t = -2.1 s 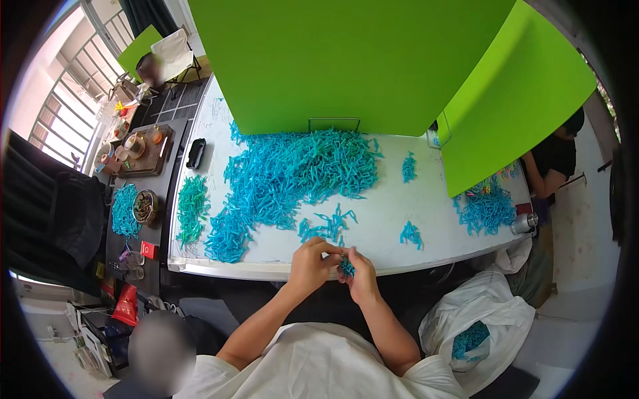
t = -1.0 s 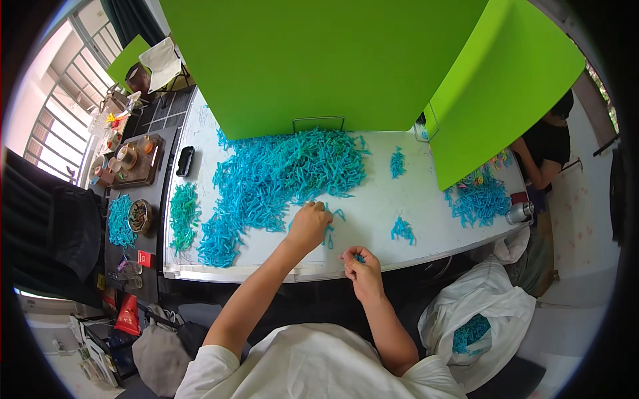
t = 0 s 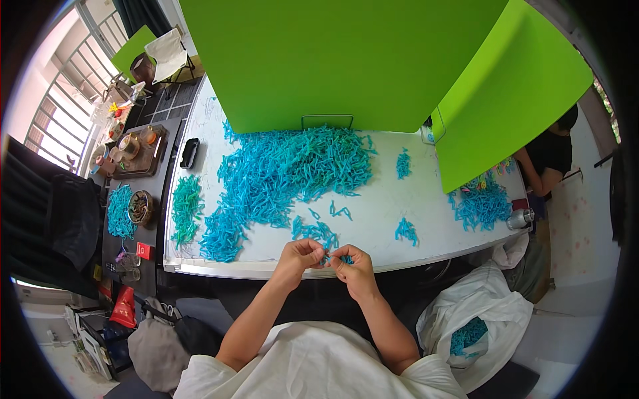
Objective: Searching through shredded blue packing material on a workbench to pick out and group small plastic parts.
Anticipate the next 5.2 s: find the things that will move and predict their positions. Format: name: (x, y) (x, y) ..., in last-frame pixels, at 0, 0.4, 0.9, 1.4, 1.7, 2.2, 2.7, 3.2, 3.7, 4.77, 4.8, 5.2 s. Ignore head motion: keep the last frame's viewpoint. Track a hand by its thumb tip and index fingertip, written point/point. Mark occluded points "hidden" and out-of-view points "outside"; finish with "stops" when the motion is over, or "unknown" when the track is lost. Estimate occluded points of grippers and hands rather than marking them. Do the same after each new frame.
handful of small blue plastic parts: (347, 259) (349, 260) (353, 260) (367, 256) (402, 260) (363, 260) (342, 271) (353, 264) (361, 260) (342, 264) stops
blue plastic clip: (326, 258) (329, 260) (335, 257) (349, 251) (377, 237) (393, 220) (393, 220) (393, 220) (393, 220) hidden hidden hidden
blue plastic clip: hidden hidden hidden hidden hidden hidden hidden hidden (318, 246) (322, 259) stops
left hand: (322, 250)/(322, 252) (326, 252)/(324, 255) (333, 253)/(330, 255) (345, 251)/(343, 255) (380, 242)/(374, 237) (350, 263)/(356, 257) (326, 245)/(326, 250) (328, 249)/(328, 245) (320, 245)/(320, 240) (320, 254)/(321, 257) stops
right hand: (332, 258)/(334, 258) (332, 259)/(335, 258) (337, 260)/(342, 259) (356, 252)/(354, 255) (418, 244)/(403, 245) (375, 241)/(357, 242) (337, 253)/(333, 252) (353, 248)/(350, 247) (352, 254)/(350, 251) (331, 262)/(331, 262) stops

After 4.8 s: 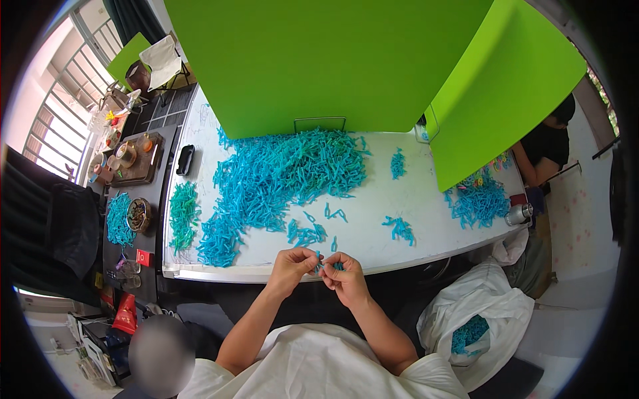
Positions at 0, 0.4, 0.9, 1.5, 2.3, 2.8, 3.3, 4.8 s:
handful of small blue plastic parts: (338, 266) (341, 265) (338, 261) (382, 267) (351, 265) (351, 260) (355, 263) (346, 263)
blue plastic clip: (318, 261) (322, 264) (323, 257) (347, 245) hidden hidden hidden hidden
left hand: (316, 257)/(317, 260) (320, 260)/(319, 262) (322, 256)/(322, 257) (348, 253)/(346, 248) (342, 259)/(346, 254) (316, 238)/(314, 235) (323, 236)/(314, 234) (319, 255)/(323, 259)
right hand: (327, 264)/(328, 264) (326, 265)/(329, 265) (324, 261)/(328, 259) (386, 247)/(379, 249) (358, 246)/(341, 245) (342, 256)/(338, 251) (348, 257)/(347, 254) (330, 263)/(333, 262)

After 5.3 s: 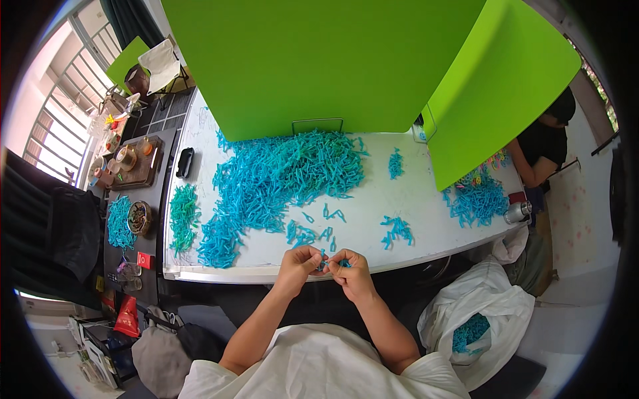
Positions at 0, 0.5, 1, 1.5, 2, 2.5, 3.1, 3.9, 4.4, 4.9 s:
handful of small blue plastic parts: (344, 263) (343, 260) (374, 269) (384, 268) (347, 265) (337, 280) (343, 273) (331, 258) (330, 264) (331, 265)
blue plastic clip: (323, 262) (327, 258) (350, 249) (381, 237) hidden hidden hidden hidden hidden hidden
blue plastic clip: hidden hidden hidden hidden hidden hidden (295, 243) (304, 259) (309, 262) (310, 263)
left hand: (319, 254)/(323, 258) (324, 257)/(323, 258) (347, 249)/(345, 251) (369, 240)/(368, 237) (339, 267)/(339, 260) (317, 261)/(316, 261) (294, 248)/(291, 245) (304, 262)/(303, 258) (305, 257)/(310, 256) (306, 255)/(310, 256)
right hand: (331, 263)/(333, 263) (328, 262)/(334, 260) (367, 252)/(364, 256) (398, 249)/(381, 252) (351, 249)/(337, 248) (331, 258)/(326, 261) (336, 260)/(336, 259) (318, 254)/(316, 253) (316, 264)/(316, 261) (318, 265)/(320, 263)

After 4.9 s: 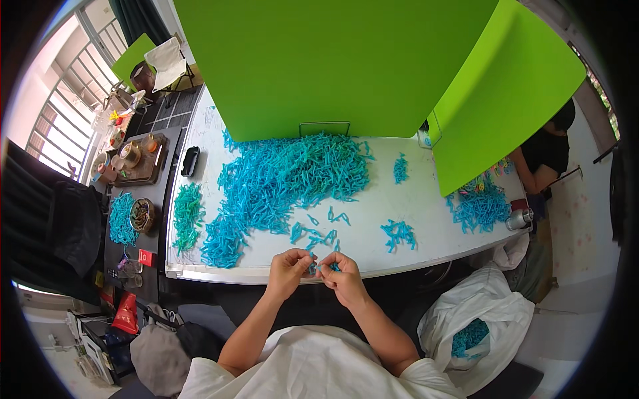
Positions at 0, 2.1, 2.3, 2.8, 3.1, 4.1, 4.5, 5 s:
handful of small blue plastic parts: (334, 267) (333, 277) (336, 276) (386, 276) (368, 270) (351, 281) (342, 260) (336, 268)
blue plastic clip: (313, 265) (323, 268) (326, 272) (368, 249) hidden hidden hidden hidden
blue plastic clip: hidden hidden hidden hidden hidden hidden (320, 255) (314, 266)
left hand: (310, 258)/(313, 258) (320, 258)/(317, 260) (327, 261)/(324, 263) (367, 243)/(361, 242) (357, 260)/(358, 255) (305, 232)/(310, 229) (315, 255)/(318, 251) (312, 262)/(312, 261)
right hand: (321, 267)/(324, 265) (327, 262)/(321, 270) (333, 266)/(327, 272) (394, 256)/(375, 260) (384, 249)/(360, 250) (341, 266)/(338, 264) (329, 256)/(328, 255) (324, 269)/(325, 266)

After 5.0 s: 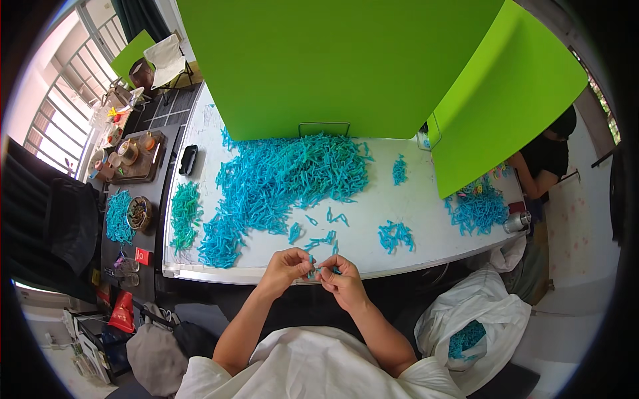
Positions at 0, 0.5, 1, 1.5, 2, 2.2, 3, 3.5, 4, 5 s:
handful of small blue plastic parts: (335, 269) (335, 272) (335, 268) (361, 268) (383, 268) (361, 266) (340, 261) (350, 256) (336, 263) hidden
blue plastic clip: (313, 267) (314, 270) (319, 263) (332, 271) hidden hidden hidden hidden hidden hidden
blue plastic clip: hidden hidden hidden hidden hidden hidden hidden (316, 247) (314, 264) (320, 270)
left hand: (311, 263)/(311, 262) (312, 264)/(312, 266) (318, 263)/(316, 266) (334, 261)/(329, 263) (365, 250)/(362, 245) (350, 267)/(353, 259) (315, 250)/(314, 255) (314, 248)/(317, 243) (312, 258)/(312, 261) (320, 264)/(316, 265)
right hand: (323, 270)/(324, 267) (321, 272)/(323, 270) (321, 268)/(323, 264) (337, 265)/(332, 269) (400, 250)/(379, 250) (377, 245)/(354, 246) (328, 258)/(326, 253) (342, 252)/(339, 249) (323, 265)/(324, 263) (323, 271)/(319, 272)

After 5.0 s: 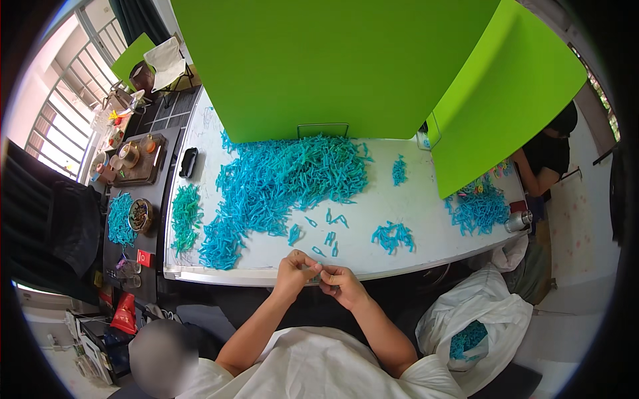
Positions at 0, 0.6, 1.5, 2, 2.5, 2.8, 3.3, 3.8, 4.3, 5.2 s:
handful of small blue plastic parts: hidden (387, 270) (341, 275) (342, 270) (332, 265) (332, 265) (328, 265) (340, 255) (341, 261) (333, 265)
blue plastic clip: hidden hidden hidden (304, 248) (307, 260) (311, 262) (311, 264) (324, 247) (320, 255) (318, 261)
left hand: (320, 266)/(316, 267) (366, 247)/(362, 241) (308, 248)/(303, 244) (300, 254)/(297, 252) (309, 266)/(309, 259) (307, 260)/(310, 256) (309, 263)/(308, 263) (321, 248)/(319, 244) (315, 254)/(318, 254) (315, 261)/(313, 261)
right hand: (322, 272)/(318, 273) (403, 250)/(378, 249) (335, 259)/(332, 257) (335, 255)/(335, 253) (318, 265)/(318, 261) (319, 263)/(319, 261) (315, 269)/(319, 267) (325, 256)/(330, 252) (327, 261)/(329, 260) (319, 266)/(325, 265)

